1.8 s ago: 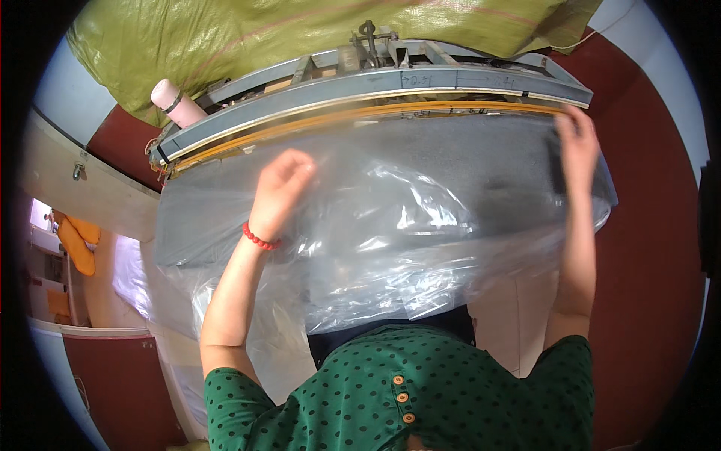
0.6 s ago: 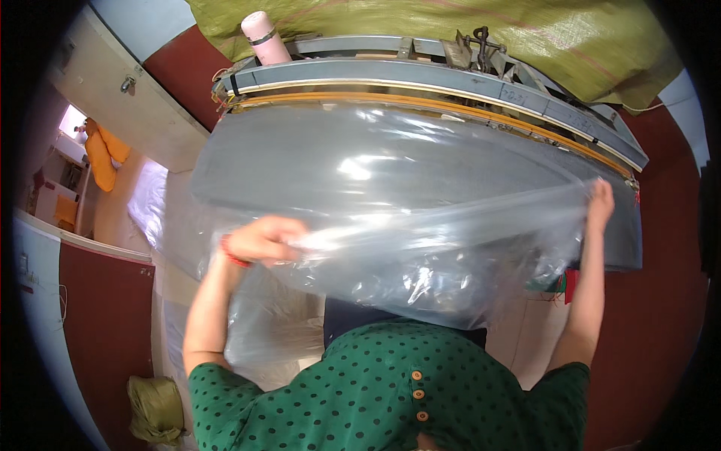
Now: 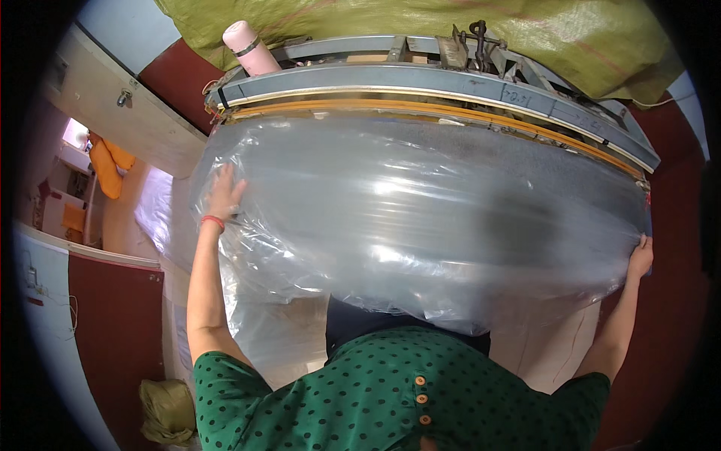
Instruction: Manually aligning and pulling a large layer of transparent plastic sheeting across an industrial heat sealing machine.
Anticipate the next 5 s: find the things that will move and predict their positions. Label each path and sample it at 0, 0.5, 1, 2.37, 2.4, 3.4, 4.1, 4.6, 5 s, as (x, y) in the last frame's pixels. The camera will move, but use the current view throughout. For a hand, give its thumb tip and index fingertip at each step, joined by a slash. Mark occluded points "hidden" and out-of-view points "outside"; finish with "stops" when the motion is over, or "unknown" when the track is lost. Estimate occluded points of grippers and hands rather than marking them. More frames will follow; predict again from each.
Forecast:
large transparent plastic sheet: (400, 220) (407, 229) (417, 232) (441, 209) (440, 209) (422, 244) (421, 235) stops
left hand: (244, 183)/(233, 164) (338, 182)/(332, 151) (329, 139)/(325, 131) (261, 111)/(264, 110) (264, 111)/(265, 110) (292, 196)/(308, 192) (296, 129)/(289, 110) (341, 168)/(333, 138) (327, 132)/(324, 122)
right hand: (645, 234)/(645, 238) (646, 238)/(646, 242) (675, 264)/(673, 259) (638, 157)/(643, 158) (635, 146)/(641, 147) (627, 225)/(628, 231) stops

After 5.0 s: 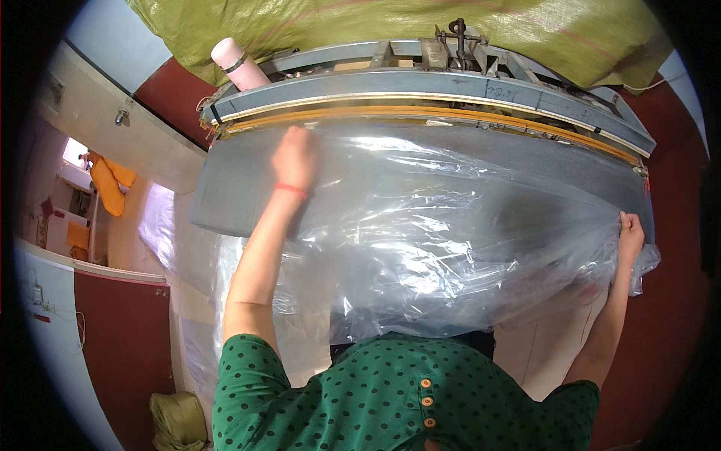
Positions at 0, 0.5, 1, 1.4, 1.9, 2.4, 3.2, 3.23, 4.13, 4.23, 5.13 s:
large transparent plastic sheet: (411, 242) (409, 237) (416, 231) (432, 214) (426, 213) (406, 234) (349, 251) (348, 250) (367, 265) (355, 253) (327, 228)
left hand: (314, 142)/(311, 133) (318, 144)/(311, 138) (300, 123)/(302, 127) (262, 118)/(265, 124) (240, 131)/(246, 130) (285, 163)/(285, 162) (323, 191)/(320, 188) (325, 192)/(322, 190) (252, 267)/(259, 266) (191, 234)/(193, 231) (194, 163)/(187, 158)
right hand: (626, 212)/(628, 219) (626, 213)/(628, 220) (634, 207)/(631, 210) (601, 141)/(600, 145) (611, 147)/(611, 147) (606, 259)/(612, 270) (336, 145)/(354, 134) (336, 143)/(353, 135) (611, 148)/(606, 147) (623, 169)/(619, 170) (647, 188)/(651, 194)

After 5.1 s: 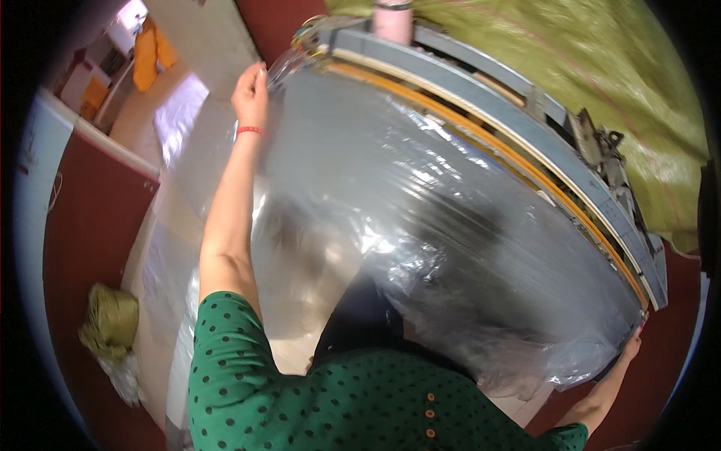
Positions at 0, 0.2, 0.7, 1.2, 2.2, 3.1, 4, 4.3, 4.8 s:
large transparent plastic sheet: (377, 231) (333, 243) (320, 234) (209, 307) (351, 224) (540, 332) (539, 313) (523, 308) (457, 268)
left hand: (254, 83)/(248, 74) (197, 151)/(199, 146) (180, 238)/(182, 238) (137, 303)/(141, 302) (174, 315)/(174, 305) (597, 276)/(593, 274) (518, 254)/(511, 253) (396, 215)/(397, 220) (288, 138)/(282, 116)
right hand: (637, 319)/(636, 324) (655, 303)/(656, 308) (566, 186)/(568, 177) (238, 317)/(235, 300) (541, 192)/(531, 174) (604, 315)/(617, 308) (620, 327)/(621, 332) (622, 321)/(620, 324) (627, 327)/(626, 329)

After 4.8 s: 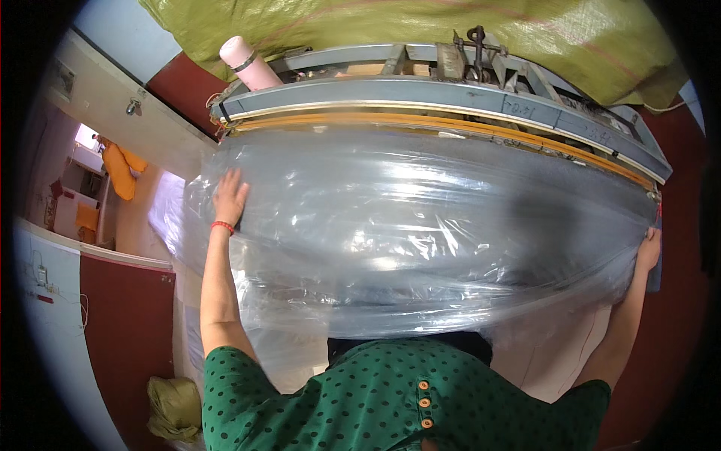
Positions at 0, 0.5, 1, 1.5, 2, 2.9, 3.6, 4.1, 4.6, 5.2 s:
large transparent plastic sheet: (406, 237) (409, 238) (431, 242) (453, 215) (443, 225) (397, 265) (398, 269) (399, 267) (393, 270) (399, 268)
left hand: (243, 187)/(234, 173) (328, 180)/(332, 159) (305, 134)/(305, 132) (270, 116)/(272, 124) (267, 117)/(273, 116) (325, 246)/(316, 208) (286, 189)/(284, 185) (288, 191)/(292, 189) (252, 192)/(248, 177) (284, 201)/(275, 184)
right hand: (652, 227)/(653, 230) (664, 238)/(663, 236) (682, 238)/(677, 233) (633, 173)/(632, 176) (647, 182)/(645, 182) (636, 238)/(639, 243) (641, 241)/(643, 247) stops

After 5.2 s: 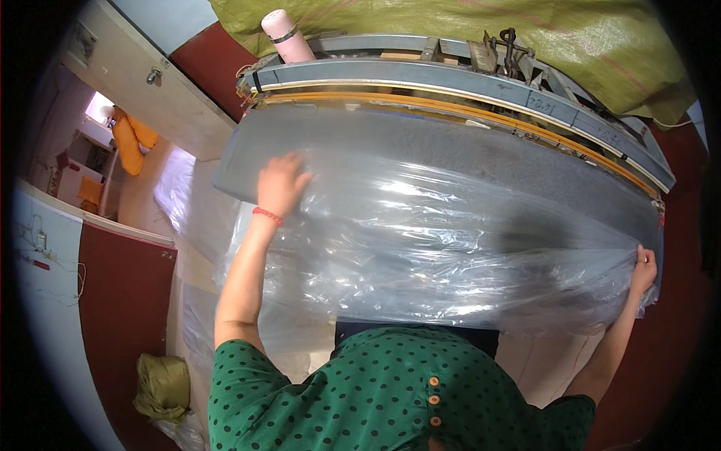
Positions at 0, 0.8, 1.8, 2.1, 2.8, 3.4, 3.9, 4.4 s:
large transparent plastic sheet: (417, 248) (414, 246) (412, 245) (429, 241) (469, 206) (466, 210) (471, 243) (458, 255)
left hand: (307, 175)/(299, 157) (297, 185)/(297, 163) (311, 146)/(301, 141) (299, 131)/(300, 138) (284, 94)/(285, 103) (269, 101)/(274, 103) (349, 263)/(352, 252) (245, 217)/(253, 212)
right hand: (642, 245)/(643, 254) (642, 245)/(643, 254) (642, 245)/(643, 253) (652, 242)/(648, 245) (633, 176)/(634, 183) (643, 181)/(643, 181) (651, 289)/(647, 289) (620, 140)/(612, 132)

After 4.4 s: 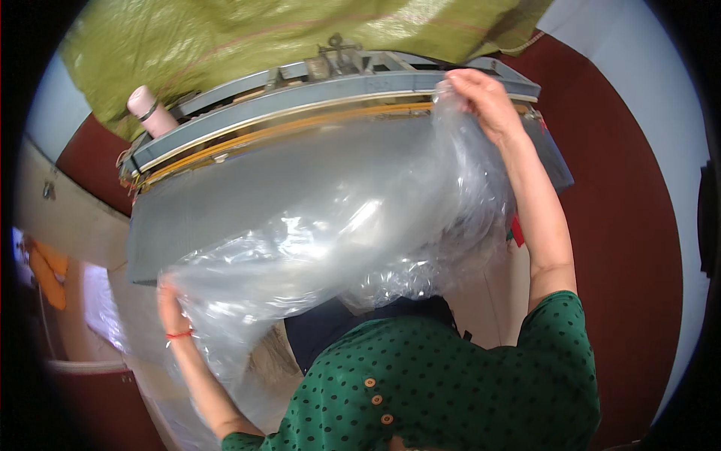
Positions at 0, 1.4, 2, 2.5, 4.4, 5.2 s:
large transparent plastic sheet: (355, 242) (303, 270) (316, 288) (302, 324) (322, 225) (406, 206)
left hand: (168, 303)/(172, 296) (278, 175)/(260, 186) (318, 348)/(328, 344) (297, 370)/(300, 361) (149, 226)/(139, 221) (480, 250)/(486, 220)
right hand: (453, 78)/(445, 76) (292, 180)/(283, 165) (503, 135)/(498, 137) (572, 158)/(571, 157) (535, 139)/(536, 138) (532, 137)/(536, 142)

